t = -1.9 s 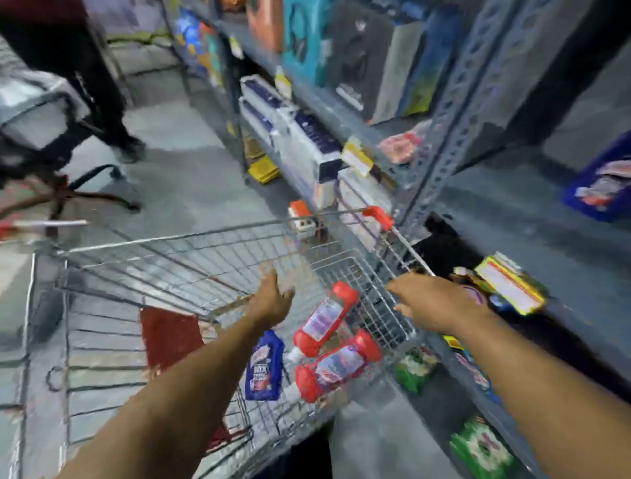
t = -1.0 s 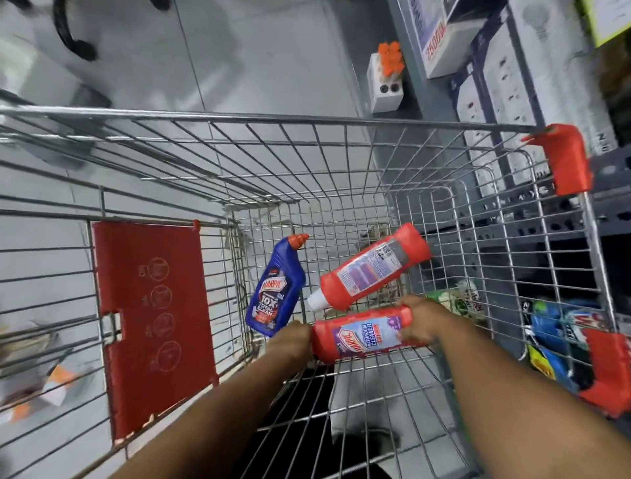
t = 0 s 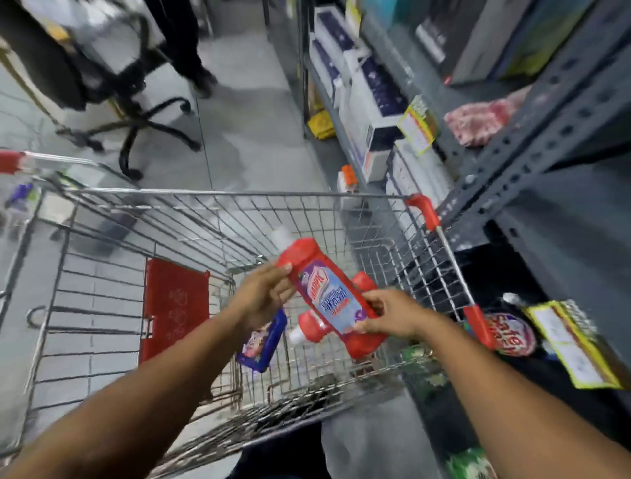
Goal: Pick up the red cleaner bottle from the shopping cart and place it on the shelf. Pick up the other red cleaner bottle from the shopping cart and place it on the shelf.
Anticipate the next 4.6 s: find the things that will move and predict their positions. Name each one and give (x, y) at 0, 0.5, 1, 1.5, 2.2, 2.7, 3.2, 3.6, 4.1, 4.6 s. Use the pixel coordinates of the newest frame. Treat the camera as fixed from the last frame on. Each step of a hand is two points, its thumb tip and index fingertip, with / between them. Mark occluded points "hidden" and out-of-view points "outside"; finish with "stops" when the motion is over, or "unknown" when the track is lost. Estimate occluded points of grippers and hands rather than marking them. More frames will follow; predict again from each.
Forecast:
red Harpic cleaner bottle: (330, 294) outside hidden hidden hidden hidden hidden hidden hidden hidden
red Harpic cleaner bottle: (314, 325) (314, 325) (314, 325) (314, 325) (314, 325) (314, 325) (333, 309) (334, 303) (328, 303) (352, 259)
left hand: (292, 269)/(294, 264) outside unknown
right hand: (352, 335)/(346, 312) outside/(567, 461) unknown

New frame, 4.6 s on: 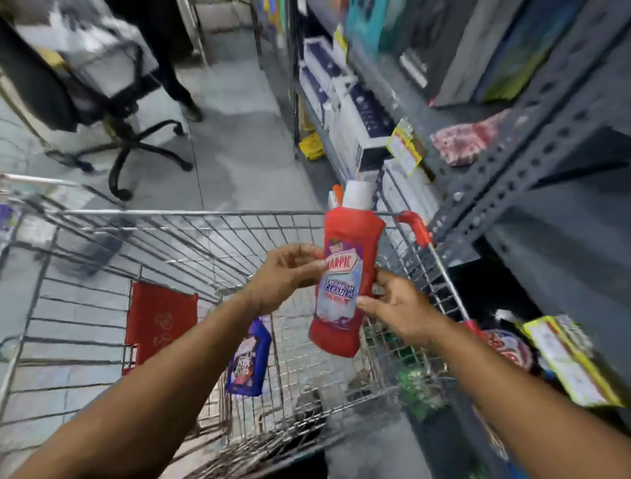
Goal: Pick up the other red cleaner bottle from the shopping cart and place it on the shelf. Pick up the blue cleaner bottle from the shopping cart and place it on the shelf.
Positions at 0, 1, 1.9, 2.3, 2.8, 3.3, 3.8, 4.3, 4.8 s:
blue Harpic cleaner bottle: (248, 358) (248, 358) (248, 358) (248, 358) (253, 358) (279, 324) (480, 282) outside outside

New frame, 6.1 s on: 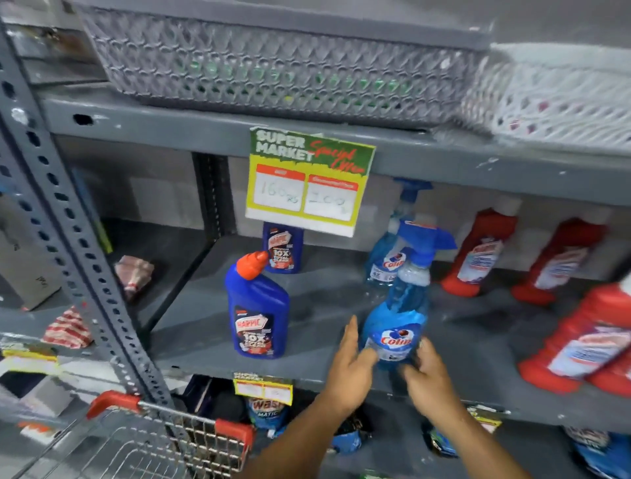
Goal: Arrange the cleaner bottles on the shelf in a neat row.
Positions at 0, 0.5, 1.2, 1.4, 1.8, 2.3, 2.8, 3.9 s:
red Harpic cleaner bottle: (616, 373) (616, 373) (616, 373) (616, 373) (616, 373) (616, 373) (586, 335) (620, 340)
red Harpic cleaner bottle: (584, 341) (584, 341) outside (591, 335) (545, 329) (522, 326) stops
left hand: (375, 354)/(356, 318) (375, 372)/(360, 322) (565, 390)/(554, 350) (531, 393)/(520, 346) (512, 394)/(503, 344) (558, 427)/(544, 356) outside/(626, 359) outside
right hand: (403, 369)/(396, 336) (406, 369)/(406, 322) (568, 411)/(567, 353) (537, 409)/(526, 352) (521, 402)/(515, 351) outside outside outside

